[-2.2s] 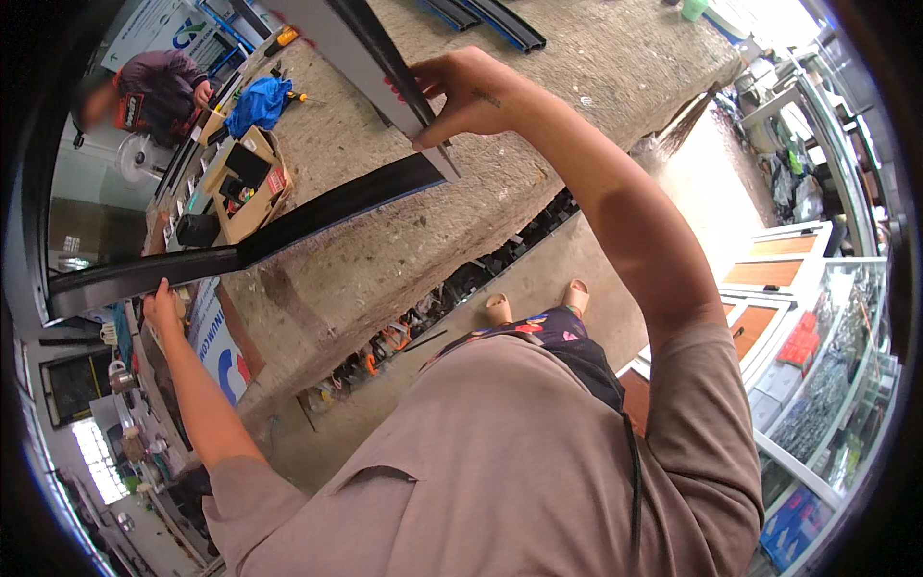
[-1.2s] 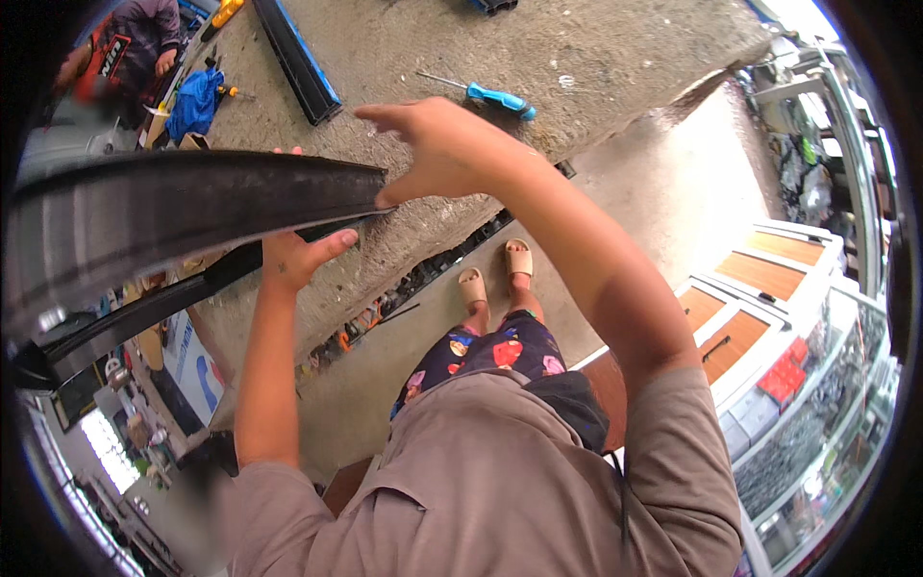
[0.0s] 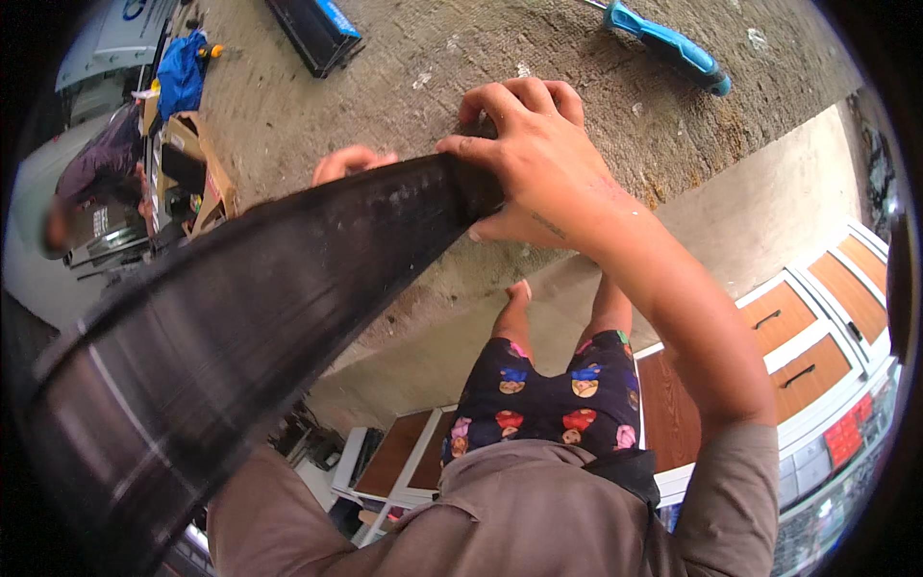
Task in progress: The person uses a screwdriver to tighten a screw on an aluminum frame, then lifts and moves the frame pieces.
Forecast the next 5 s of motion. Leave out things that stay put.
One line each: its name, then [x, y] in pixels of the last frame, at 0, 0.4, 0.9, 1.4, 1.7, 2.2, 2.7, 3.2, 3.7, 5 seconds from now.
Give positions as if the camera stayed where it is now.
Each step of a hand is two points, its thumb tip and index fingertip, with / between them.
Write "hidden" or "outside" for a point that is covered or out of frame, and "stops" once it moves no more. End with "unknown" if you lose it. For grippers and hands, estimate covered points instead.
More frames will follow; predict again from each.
black aluminum frame: [260, 303] [286, 308] [288, 310] [287, 325] [290, 332] [304, 312] [334, 380] [351, 413] [339, 394] [366, 391]
blue-handled screwdriver: [635, 25] [635, 25] [635, 25] [635, 25] [635, 25] [586, 204] [616, 309] [631, 346] [592, 338] [582, 305]
left hand: [418, 225]/[389, 148] [392, 206]/[402, 172] [470, 228]/[449, 148] [447, 225]/[448, 181] [444, 225]/[450, 191] [443, 220]/[436, 185] [443, 281]/[449, 252] [466, 297]/[476, 268] [451, 314]/[463, 275] [459, 298]/[467, 276]
right hand: [486, 213]/[452, 147] [497, 228]/[448, 158] [500, 223]/[457, 159] [516, 204]/[459, 132] [676, 87]/[657, 16] [642, 243]/[641, 198] [642, 333]/[653, 304] [646, 364]/[662, 340] [615, 347]/[626, 323] [626, 325]/[615, 281]

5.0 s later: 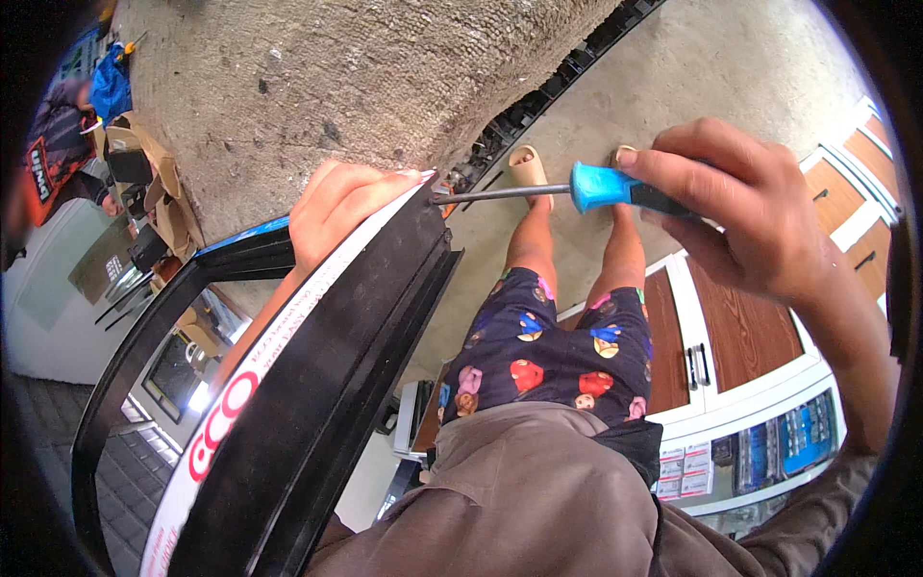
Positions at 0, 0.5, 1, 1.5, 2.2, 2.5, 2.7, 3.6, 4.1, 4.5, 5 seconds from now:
black aluminum frame: [303, 368] [334, 386] [369, 400] [346, 403] [347, 401] [347, 398] [344, 395] [334, 385] [352, 394] [327, 408] [311, 371]
blue-handled screwdriver: [588, 188] [616, 219] [634, 244] [622, 241] [610, 232] [597, 195] [593, 215] [589, 232] [601, 219] [578, 209] [561, 207]
left hand: [412, 218]/[412, 183] [427, 236]/[425, 197] [455, 255]/[459, 212] [409, 270]/[377, 211] [404, 235]/[384, 201] [404, 228]/[387, 194] [401, 231]/[378, 198] [392, 233]/[373, 205] [407, 226]/[398, 199] [379, 238]/[330, 190] [394, 224]/[384, 190]
right hand: [660, 221]/[632, 151] [666, 259]/[656, 192] [679, 283]/[676, 231] [668, 276]/[664, 215] [664, 254]/[641, 200] [639, 233]/[643, 215] [660, 264]/[617, 198] [657, 270]/[623, 213] [627, 200]/[645, 221] [656, 248]/[636, 177] [626, 238]/[597, 170]

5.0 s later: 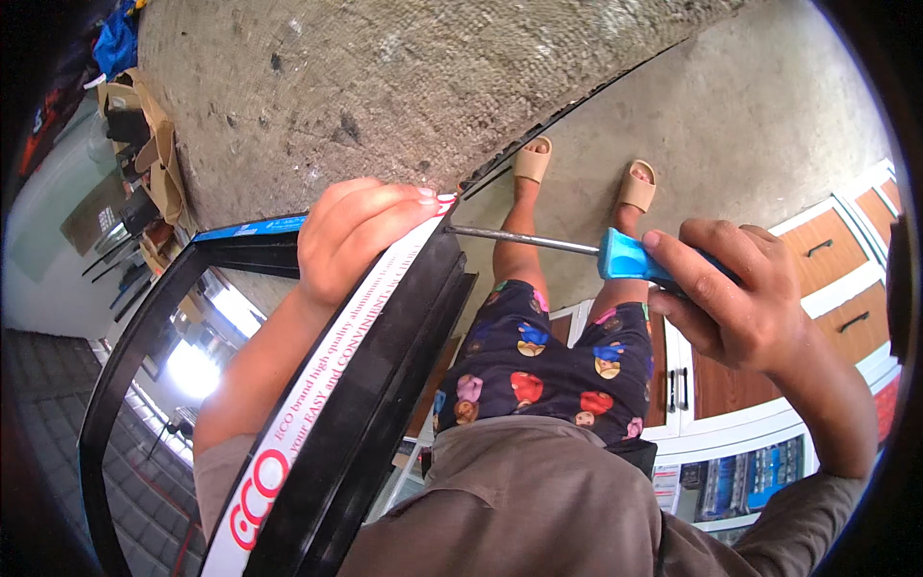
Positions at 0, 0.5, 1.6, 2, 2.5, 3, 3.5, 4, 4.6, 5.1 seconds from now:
black aluminum frame: [332, 389] [328, 430] [523, 431] [516, 388] [464, 326] [429, 319] [427, 418] [391, 375] [406, 419] [426, 413]
blue-handled screwdriver: [611, 254] [617, 248] [689, 282] [693, 340] [629, 274] [708, 277] [641, 221] [744, 238] [729, 270] [702, 243]
left hand: [432, 237]/[428, 201] [388, 250]/[358, 184] outside outside outside unknown
right hand: [664, 293]/[658, 228] [671, 284]/[665, 242] [714, 338]/[705, 296] [715, 395]/[711, 347] [627, 343]/[618, 290] [730, 328]/[746, 263] [664, 294]/[683, 208] [774, 273]/[768, 216] [762, 301]/[756, 242] [737, 271]/[731, 215]

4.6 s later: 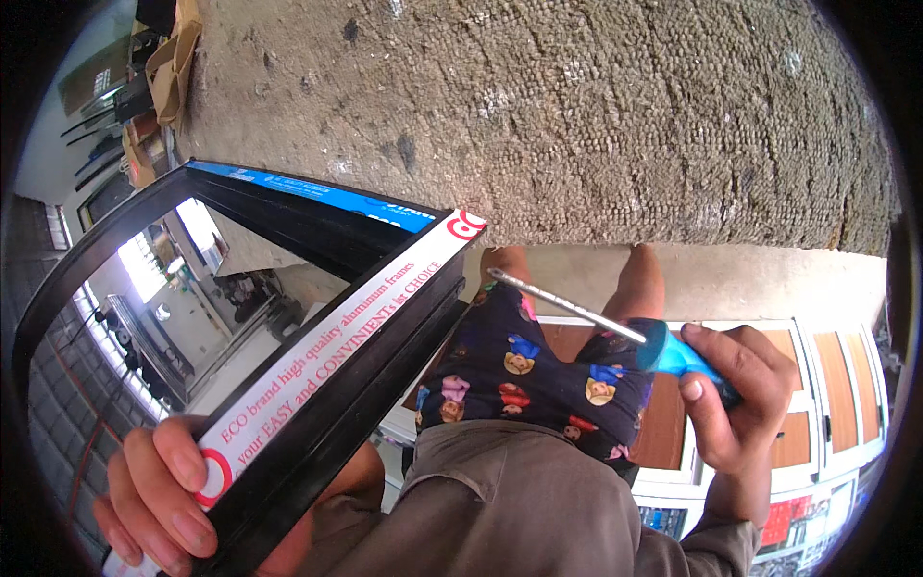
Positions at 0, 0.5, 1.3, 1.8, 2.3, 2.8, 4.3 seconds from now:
black aluminum frame: [325, 368] [342, 369] [337, 360] [331, 357] [330, 373] [366, 378] [369, 355]
blue-handled screwdriver: [653, 343] [638, 309] [636, 301] [637, 295] [612, 333] [649, 331] [656, 293]
left hand: outside/[127, 522] outside/[144, 534] outside/[136, 522] outside/[133, 524] outside/[154, 540] outside/[165, 543] [474, 228]/[497, 185]
right hand: [674, 383]/[689, 329] [661, 346]/[676, 296] [663, 338]/[675, 288] [658, 331]/[679, 278] [642, 310]/[613, 386] [671, 363]/[686, 304] [685, 327]/[689, 273]

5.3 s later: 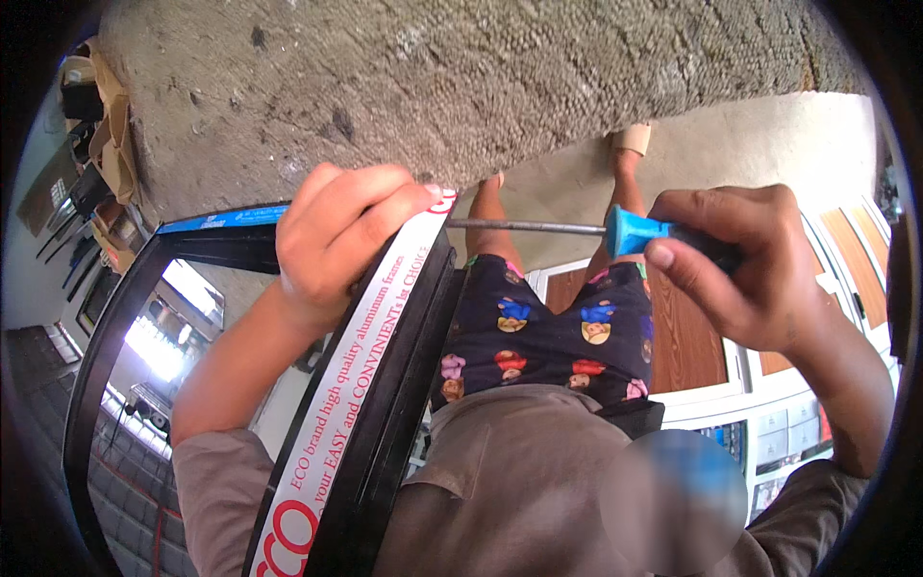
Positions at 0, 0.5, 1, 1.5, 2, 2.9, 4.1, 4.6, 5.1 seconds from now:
black aluminum frame: [346, 382] [314, 387] [296, 385] [305, 383] [305, 383] [324, 382] [328, 383] [334, 386] [336, 389]
blue-handled screwdriver: [619, 232] [604, 236] [585, 272] [584, 272] [588, 272] [591, 263] stops
left hand: [422, 235]/[427, 188] [408, 216]/[407, 174] [404, 213]/[399, 167] [409, 217]/[401, 171] [413, 216]/[408, 171] [416, 222]/[414, 179] [415, 224]/[418, 185] [416, 224]/[420, 184] [417, 228]/[423, 191]
right hand: [660, 253]/[663, 223] [637, 250]/[642, 245] [615, 286]/[611, 276] [613, 285]/[611, 275] [617, 297]/[626, 260] [634, 294]/[630, 244] [644, 295]/[646, 235] [641, 281]/[635, 243] [638, 286]/[638, 242]

